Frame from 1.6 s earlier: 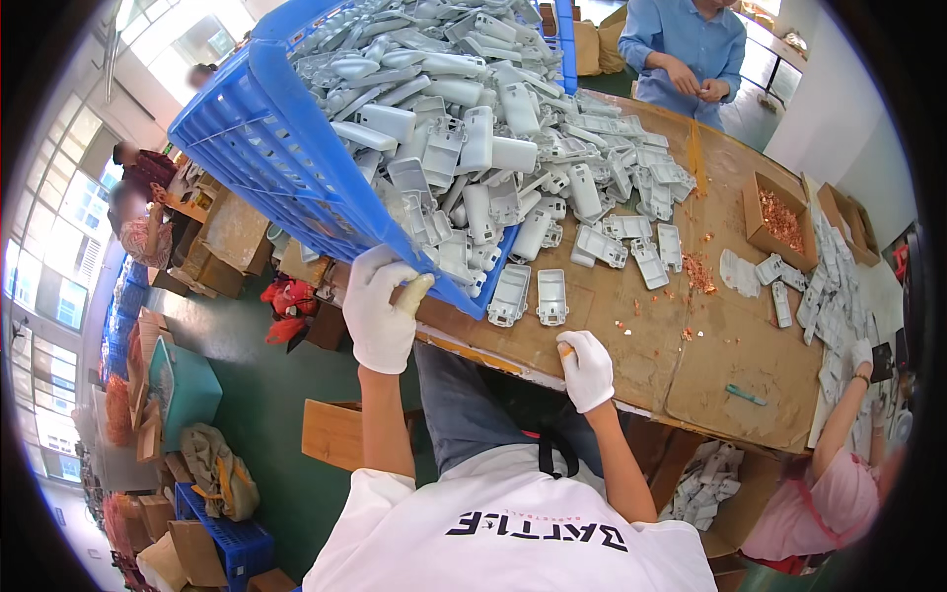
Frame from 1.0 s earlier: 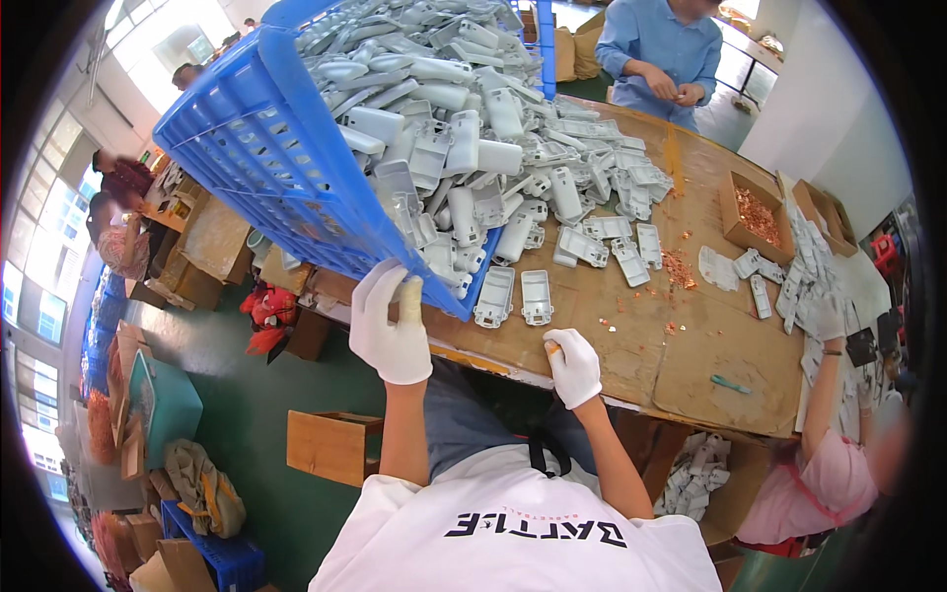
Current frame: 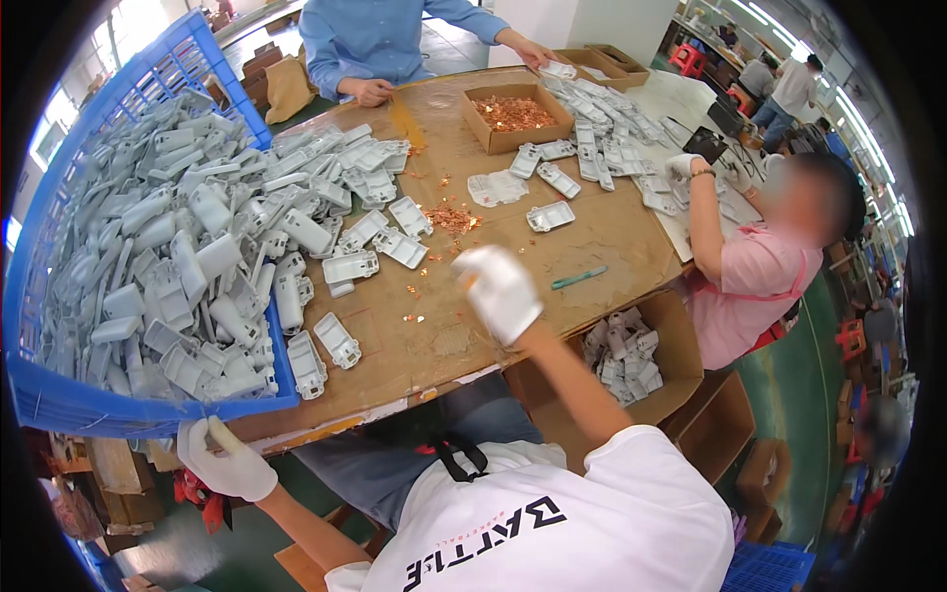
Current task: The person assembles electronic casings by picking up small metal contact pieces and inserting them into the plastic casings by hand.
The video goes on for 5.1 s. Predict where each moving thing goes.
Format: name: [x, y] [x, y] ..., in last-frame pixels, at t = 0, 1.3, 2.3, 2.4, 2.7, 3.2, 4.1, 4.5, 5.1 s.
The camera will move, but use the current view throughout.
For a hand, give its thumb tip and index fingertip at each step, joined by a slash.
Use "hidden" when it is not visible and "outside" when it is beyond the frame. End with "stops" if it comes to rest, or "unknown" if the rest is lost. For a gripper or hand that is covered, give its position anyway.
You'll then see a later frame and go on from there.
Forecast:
white plastic casing: [550, 216] [545, 211] [574, 190] [570, 190] [578, 191] stops
white plastic casing: [351, 266] [351, 266] [351, 266] [351, 266] [351, 266] [351, 266] [414, 289] [439, 311] [440, 310]
left hand: [209, 416]/[202, 419] [209, 439]/[194, 454] [207, 434]/[194, 440] [208, 435]/[194, 439] [194, 438]/[187, 428] [192, 458]/[176, 458] [409, 274]/[408, 267] [442, 316]/[439, 288] [445, 319]/[430, 294]
right hand: [472, 279]/[464, 266] [554, 234]/[548, 213] [575, 205]/[572, 192] [570, 203]/[566, 190] [502, 266]/[492, 258] [492, 285]/[484, 282] [457, 298]/[452, 286] [456, 303]/[455, 289] [447, 300]/[446, 289]

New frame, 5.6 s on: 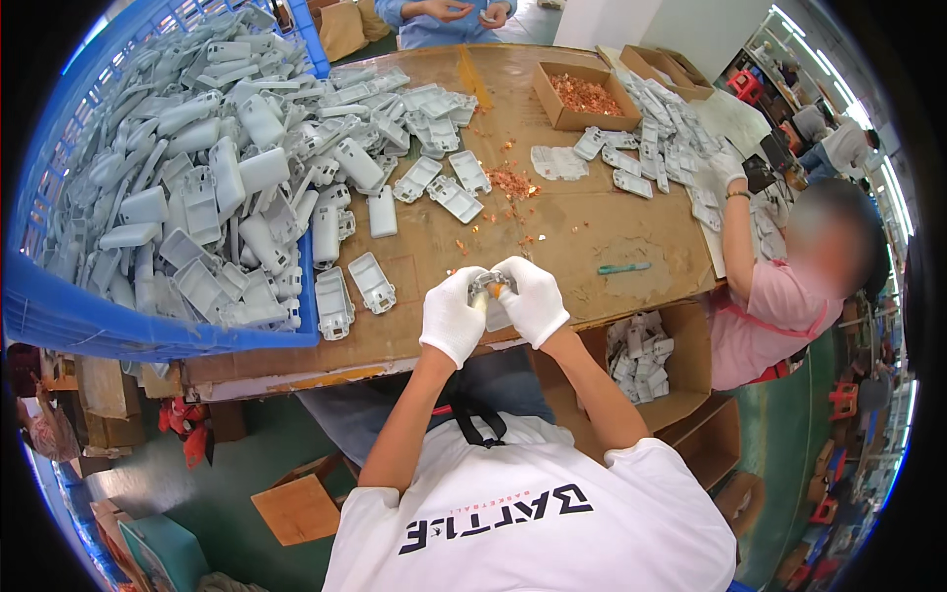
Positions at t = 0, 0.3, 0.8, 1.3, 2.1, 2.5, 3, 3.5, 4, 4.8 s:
white plastic casing: [493, 296] [492, 290] [483, 283] [485, 279] [488, 287] [486, 283] [478, 293] [612, 178] hidden hidden
white plastic casing: [371, 283] [371, 283] [371, 283] [371, 283] [371, 283] [371, 283] [371, 283] [371, 283] [371, 283] [380, 265]
left hand: [483, 293]/[485, 275] [482, 283]/[484, 267] [473, 273]/[471, 262] [478, 272]/[472, 261] [487, 299]/[480, 263] [487, 297]/[475, 259] [477, 303]/[470, 267] [430, 281]/[406, 240] [385, 294]/[362, 266] [383, 276]/[383, 251]
right hand: [499, 287]/[497, 276] [499, 280]/[497, 267] [495, 288]/[483, 259] [499, 290]/[492, 260] [498, 300]/[496, 278] [497, 300]/[489, 277] [488, 313]/[480, 286] [614, 178]/[605, 169] [564, 185]/[554, 177] [525, 210]/[518, 210]

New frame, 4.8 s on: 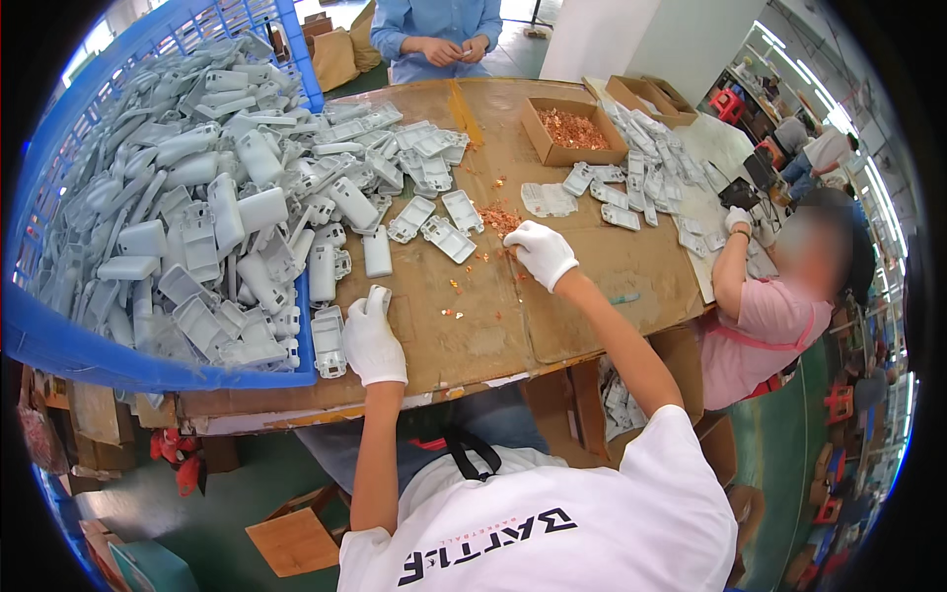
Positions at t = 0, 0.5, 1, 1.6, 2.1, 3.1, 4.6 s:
white plastic casing: [377, 305] [399, 293] [417, 301] [454, 325] [480, 327] [470, 335] [462, 321]
left hand: [380, 314]/[380, 290] [393, 288]/[391, 267] [403, 301]/[395, 294] [465, 326]/[454, 304] [471, 336]/[464, 318] [458, 332]/[458, 316] [456, 310]/[453, 295]
right hand: [517, 247]/[511, 247] [508, 251]/[507, 247] [476, 296]/[468, 285] [468, 319]/[463, 309] [469, 322]/[468, 310] [473, 317]/[479, 313] [473, 318]/[471, 293]

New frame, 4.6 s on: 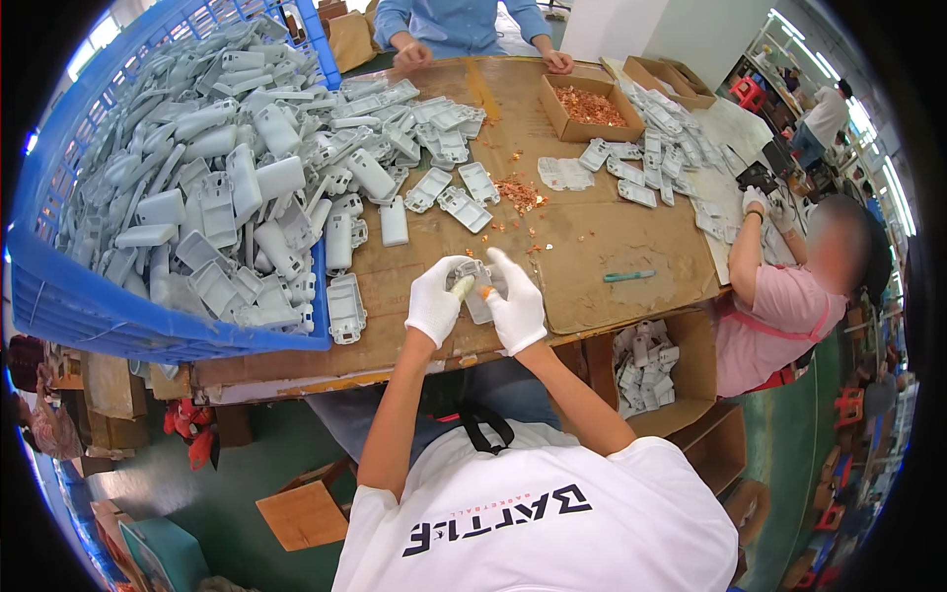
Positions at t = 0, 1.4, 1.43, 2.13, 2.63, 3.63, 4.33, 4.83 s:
white plastic casing: [475, 289] [452, 291] [452, 289] [534, 204] [648, 155] stops
white plastic casing: [345, 308] [345, 308] [345, 308] [345, 308] [345, 308] [352, 302] [396, 283] [430, 270]
left hand: [470, 280]/[467, 265] [440, 281]/[443, 266] [440, 281]/[442, 266] [445, 272]/[442, 250] [399, 291]/[383, 260] [401, 310]/[394, 282] [409, 287]/[408, 262] [419, 287]/[401, 241]
right hand: [487, 288]/[485, 263] [455, 305]/[456, 287] [455, 305]/[455, 287] [536, 212]/[537, 215] [599, 190]/[595, 176] [579, 176]/[571, 165] [554, 197]/[552, 188] [557, 198]/[551, 191]

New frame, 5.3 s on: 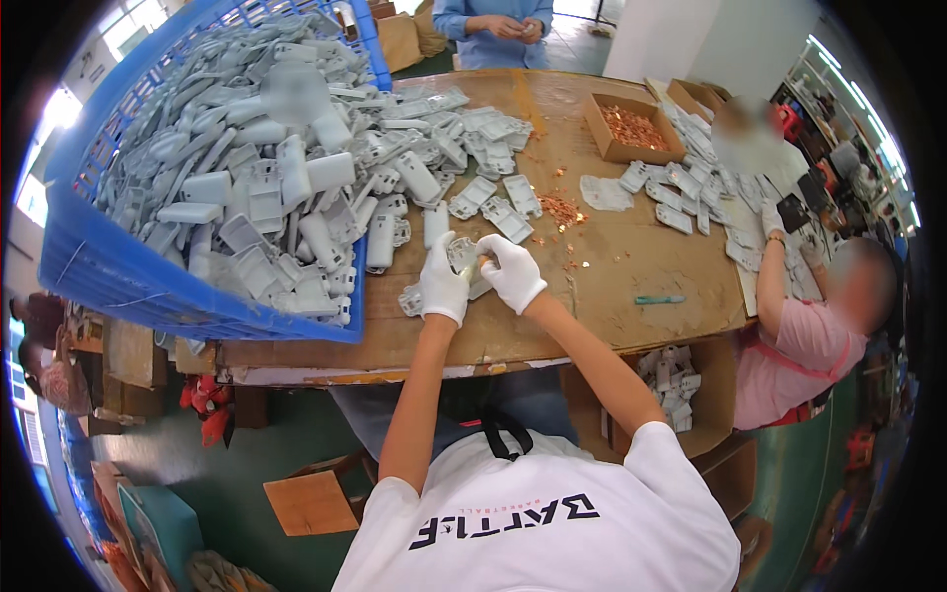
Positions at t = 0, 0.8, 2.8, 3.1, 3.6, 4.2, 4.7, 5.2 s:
white plastic casing: [465, 263] [461, 263] [474, 270] [476, 268] [482, 273] [483, 277] [480, 274] [572, 266]
left hand: [467, 263]/[451, 236] [469, 267]/[458, 239] [471, 258]/[464, 250] [471, 266]/[464, 245] [485, 291]/[477, 255] [487, 288]/[482, 258] [475, 288]/[476, 258] [534, 286]/[528, 249]
right hand: [483, 258]/[480, 249] [476, 259]/[470, 245] [491, 280]/[477, 252] [494, 278]/[490, 239] [505, 283]/[493, 260] [507, 293]/[488, 270] [493, 298]/[478, 271] [565, 269]/[561, 253]

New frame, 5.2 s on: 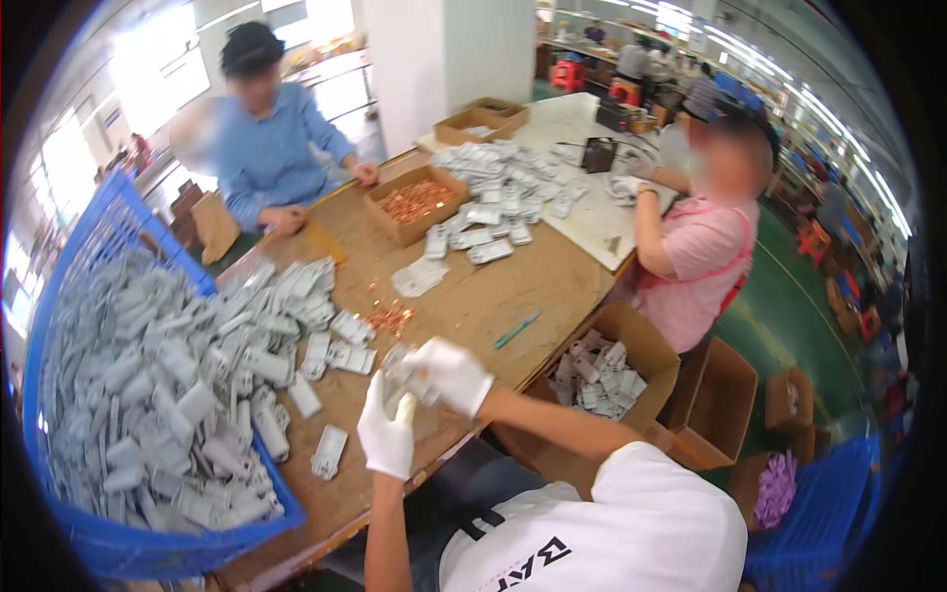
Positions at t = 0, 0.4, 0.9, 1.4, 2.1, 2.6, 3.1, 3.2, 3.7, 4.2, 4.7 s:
white plastic casing: [410, 373] [481, 209] hidden hidden hidden hidden hidden hidden hidden hidden hidden
white plastic casing: [329, 451] [329, 451] [326, 456] [336, 439] [336, 438] [336, 437] [343, 443] [349, 445] [338, 457] stops
left hand: [398, 405]/[374, 379] [356, 473]/[321, 458] [343, 470]/[321, 454] [347, 448]/[328, 437] unknown
right hand: [415, 373]/[402, 364] [484, 210]/[484, 206] [410, 315]/[405, 312] [422, 285]/[419, 285] [422, 292]/[419, 290] [403, 337]/[399, 339] [403, 375]/[404, 375] [417, 381]/[409, 381] [391, 395]/[383, 395] [391, 417]/[385, 419] [404, 405]/[394, 406]

